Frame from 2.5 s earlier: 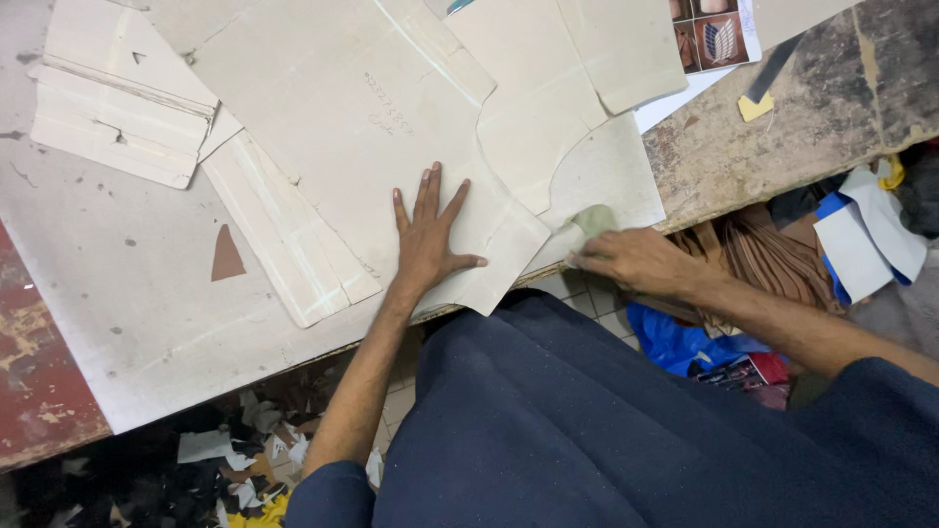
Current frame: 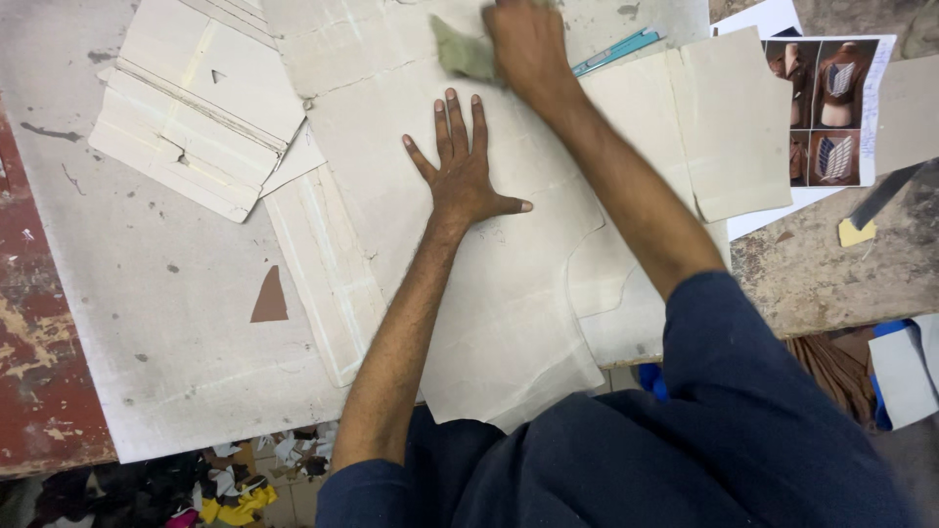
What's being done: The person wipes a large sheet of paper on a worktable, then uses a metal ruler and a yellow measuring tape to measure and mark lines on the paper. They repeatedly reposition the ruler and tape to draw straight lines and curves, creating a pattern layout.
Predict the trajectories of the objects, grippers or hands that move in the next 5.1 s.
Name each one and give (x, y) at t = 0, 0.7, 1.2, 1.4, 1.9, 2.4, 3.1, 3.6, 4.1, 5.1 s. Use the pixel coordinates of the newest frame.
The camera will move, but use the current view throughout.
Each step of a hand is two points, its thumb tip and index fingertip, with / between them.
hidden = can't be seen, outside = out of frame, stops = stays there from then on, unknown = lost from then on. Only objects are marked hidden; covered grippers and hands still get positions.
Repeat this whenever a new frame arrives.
green wiping rag: (467, 53) (518, 104) (574, 268) (526, 126) (630, 405) (734, 460) hidden hidden hidden hidden
large cardboard pattern with handwriting: (462, 191) (462, 191) (462, 191) (462, 191) (462, 191) (532, 211) (566, 207) (652, 182) (698, 188) (698, 188)
long taped cardboard pattern with armhole: (646, 139) (646, 139) (646, 139) (646, 139) (646, 139) (646, 139) (646, 139) (646, 139) (646, 139) (724, 107)
narrow cardboard pattern strip: (910, 114) (910, 114) (910, 114) (910, 114) (910, 114) (910, 114) (910, 114) (910, 114) (904, 116) outside
left hand: (530, 216)/(472, 107) (534, 212)/(478, 100) (538, 207)/(478, 96) (535, 211)/(477, 99) (544, 209)/(487, 104) (526, 364)/(473, 341) (638, 307)/(632, 306) (682, 274)/(677, 278) (805, 269)/(801, 242) (833, 200)/(816, 204)
right hand: (517, 53)/(513, 47) (511, 35)/(511, 31) (569, 192)/(557, 186) (530, 52)/(522, 49) (648, 357)/(638, 343) (645, 386)/(639, 363) (760, 209)/(786, 165) (832, 171)/(828, 140) outside outside

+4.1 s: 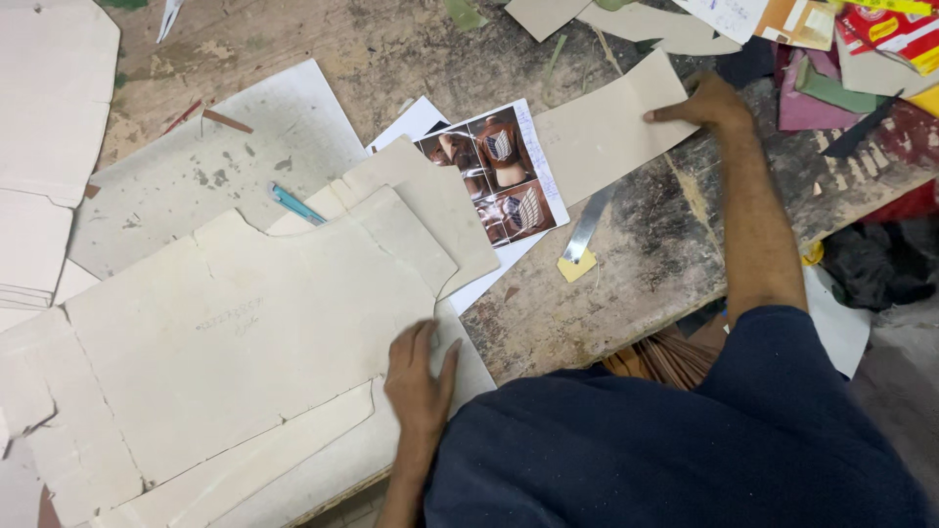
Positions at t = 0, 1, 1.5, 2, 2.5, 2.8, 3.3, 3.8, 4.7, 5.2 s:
large cardboard pattern with handwriting: (227, 345) (227, 345) (227, 345) (227, 345) (227, 345) (227, 345) (180, 353) (337, 75) (354, 106) (354, 106)
long taped cardboard pattern with armhole: (425, 205) (356, 220) (318, 275) (280, 329) (244, 383) stops
narrow cardboard pattern strip: (609, 132) (650, 41) (512, 79) (554, 76) stops
small curved cardboard pattern piece: (73, 282) (73, 282) (73, 282) (73, 282) (73, 282) (73, 282) (73, 282) (73, 282) (87, 275) (251, 204)
left hand: (456, 345)/(436, 323) (392, 294)/(392, 298) unknown
right hand: (646, 129)/(677, 88) (643, 131)/(630, 144) (556, 166)/(545, 186) (569, 338)/(578, 337) (587, 345)/(596, 345) (443, 385)/(459, 348) (341, 340)/(348, 316) (521, 75)/(536, 63) (461, 300)/(462, 310) (530, 377)/(521, 358)

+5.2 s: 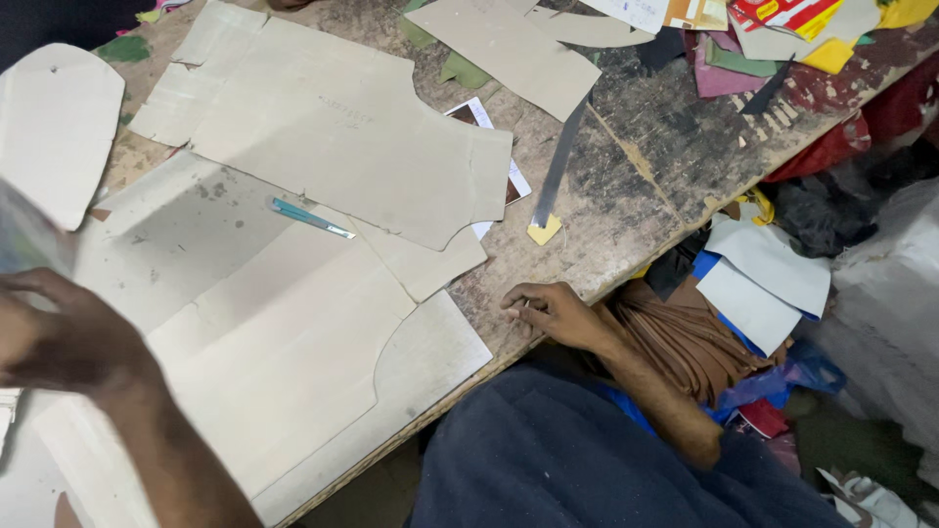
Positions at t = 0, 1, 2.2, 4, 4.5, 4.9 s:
large cardboard pattern with handwriting: (330, 125) (347, 125) (392, 124) (414, 36) (479, 105) (479, 105)
small curved cardboard pattern piece: (274, 206) (545, 41) (572, 26) stops
yellow measuring tape: hidden outside outside outside outside (610, 37)
right hand: (507, 310)/(499, 299) (550, 122)/(544, 88) (545, 78)/(559, 49) (570, 80)/(568, 54) outside unknown

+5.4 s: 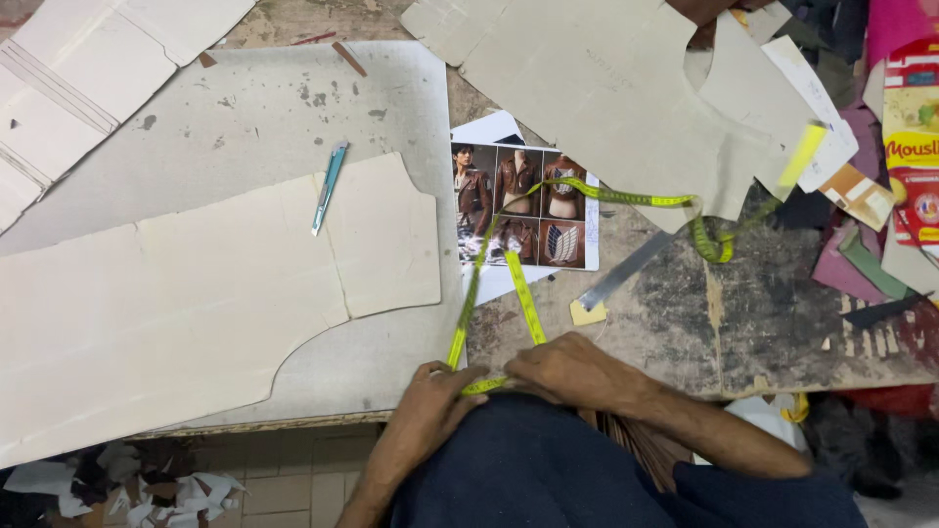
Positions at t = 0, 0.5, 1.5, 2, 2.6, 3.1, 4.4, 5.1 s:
yellow measuring tape: (565, 242) (482, 359) (521, 349) (540, 364) (501, 389) (481, 366) (488, 370) (486, 378)
left hand: (487, 403)/(483, 365) (271, 460)/(263, 454) (470, 412)/(486, 390) (385, 331)/(385, 325) (365, 170)/(358, 164) (361, 165)/(357, 161) (374, 166)/(368, 162) (374, 164)/(368, 159)
right hand: (520, 389)/(522, 374) (825, 346)/(812, 332) (491, 430)/(494, 393) (448, 392)/(442, 403) (409, 284)/(404, 302) (407, 287)/(401, 303) (420, 307)/(417, 324) (415, 308)/(413, 331)

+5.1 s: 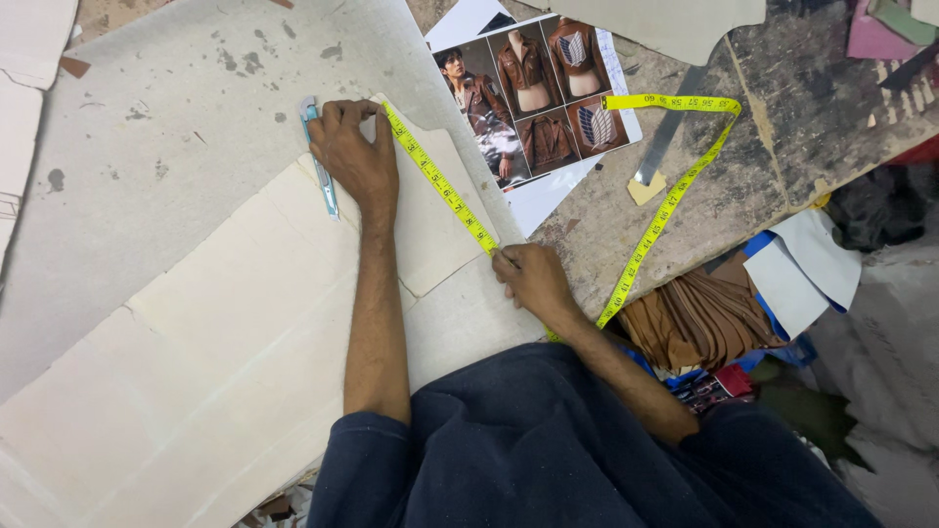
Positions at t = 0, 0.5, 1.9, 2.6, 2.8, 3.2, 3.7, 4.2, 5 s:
yellow measuring tape: (616, 301) (616, 300) (612, 277) (614, 280) (614, 280) (618, 281) (619, 280) (625, 283) (632, 285)
left hand: (384, 113)/(375, 110) (378, 109)/(372, 108) (372, 116)/(335, 92) (367, 114)/(327, 86) (368, 115)/(324, 87) (364, 113)/(323, 83) (365, 111)/(328, 85) (369, 113)/(341, 95) (370, 116)/(341, 95)

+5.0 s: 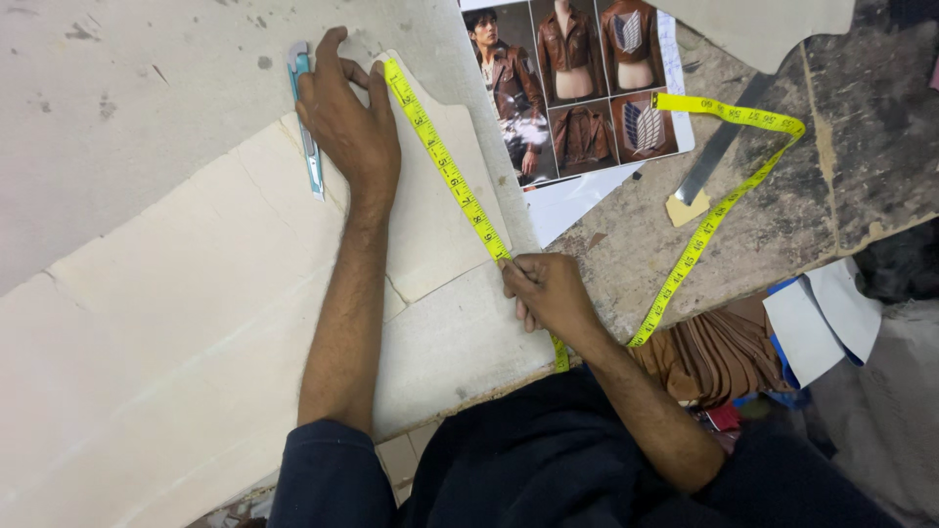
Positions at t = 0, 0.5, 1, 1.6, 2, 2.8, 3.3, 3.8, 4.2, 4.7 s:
blue utility knife: (307, 123) (307, 123) (307, 123) (296, 113) (439, 69) (552, 129) stops
yellow measuring tape: (648, 323) (689, 259) (823, 150) (783, 145) stops
left hand: (376, 76)/(343, 43) (412, 158)/(409, 133) (265, 409)/(263, 394) outside outside outside outside (354, 413)/(339, 411) (345, 391)/(332, 388) (348, 381)/(331, 381)
right hand: (512, 266)/(518, 294) (729, 247)/(698, 203) (775, 44)/(817, 12) (337, 146)/(290, 136) (453, 104)/(464, 82) (643, 270)/(649, 246) (674, 243)/(727, 222) (670, 244)/(723, 221) (667, 248)/(717, 219) (659, 250)/(705, 222)

